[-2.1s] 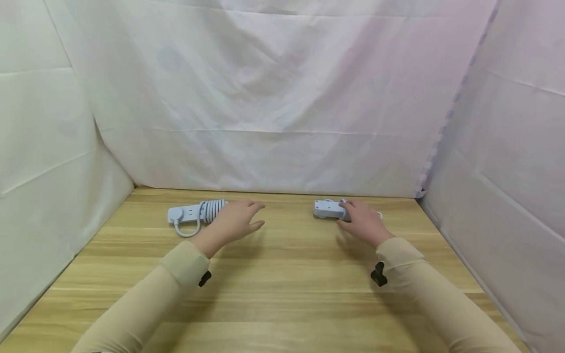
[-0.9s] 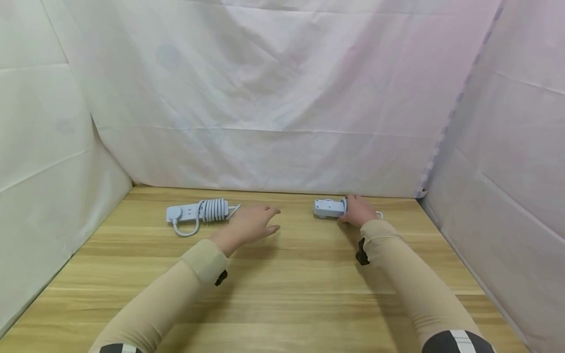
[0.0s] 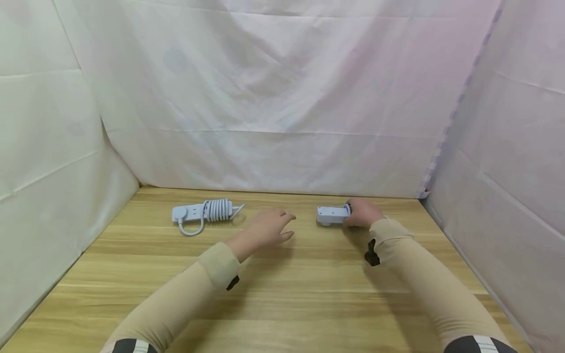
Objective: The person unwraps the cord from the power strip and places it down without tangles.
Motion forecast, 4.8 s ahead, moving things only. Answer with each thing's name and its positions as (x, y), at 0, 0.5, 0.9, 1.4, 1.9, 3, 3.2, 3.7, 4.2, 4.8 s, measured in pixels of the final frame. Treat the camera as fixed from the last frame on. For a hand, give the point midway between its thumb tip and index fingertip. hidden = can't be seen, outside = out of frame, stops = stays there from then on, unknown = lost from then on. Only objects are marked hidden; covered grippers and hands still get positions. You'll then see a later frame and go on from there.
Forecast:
white power strip with wrapped cord: (348, 213) (343, 219) (333, 227) (320, 229) (315, 230) (298, 224) (294, 219) (299, 216) (306, 216) (307, 221)
left hand: (294, 228) (290, 232) (295, 238) (298, 243) (293, 242) (279, 230) (276, 227) (278, 224) (285, 228) (285, 229)
right hand: (347, 218) (341, 222) (331, 232) (317, 237) (310, 237) (295, 230) (292, 241) (282, 239) (288, 238) (292, 241)

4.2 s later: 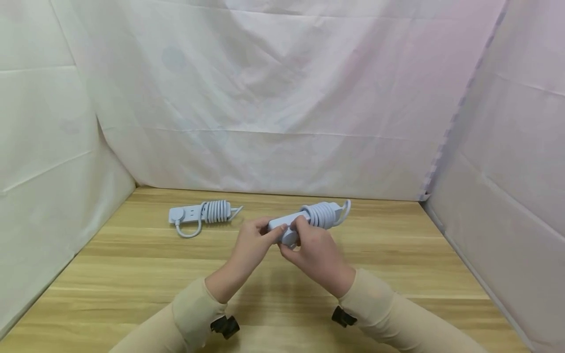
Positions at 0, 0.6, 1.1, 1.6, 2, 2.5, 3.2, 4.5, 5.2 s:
white power strip with wrapped cord: (307, 219) (308, 223) (305, 221) (299, 224) (296, 224) (292, 227) (289, 224) (291, 228) (289, 220)
right hand: (288, 240) (292, 244) (289, 243) (284, 248) (283, 247) (278, 243) (276, 235) (286, 234) (292, 234)

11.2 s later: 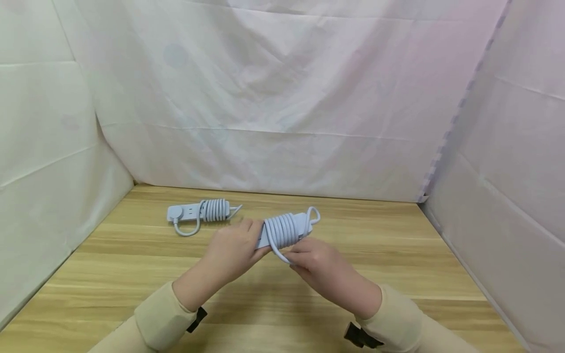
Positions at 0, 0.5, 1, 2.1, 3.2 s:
white power strip with wrapped cord: (275, 232) (278, 239) (278, 245) (275, 252) (253, 237)
left hand: (266, 238) (265, 246) (267, 250) (264, 255) (245, 238)
right hand: (287, 263) (303, 253) (305, 255) (331, 240) (348, 254)

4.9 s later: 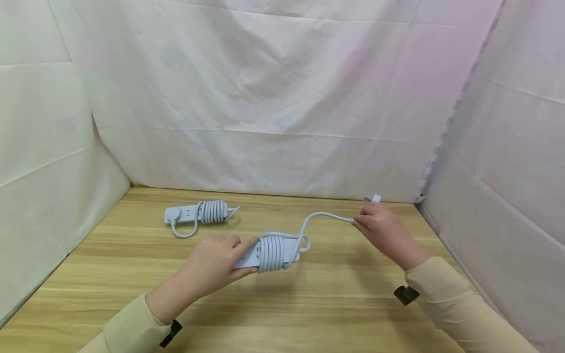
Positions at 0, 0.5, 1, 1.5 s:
white power strip with wrapped cord: (266, 253) (266, 248) (268, 240) (268, 237)
left hand: (256, 258) (255, 253) (257, 245) (257, 241)
right hand: (357, 226) (346, 239) (342, 240) (337, 242)

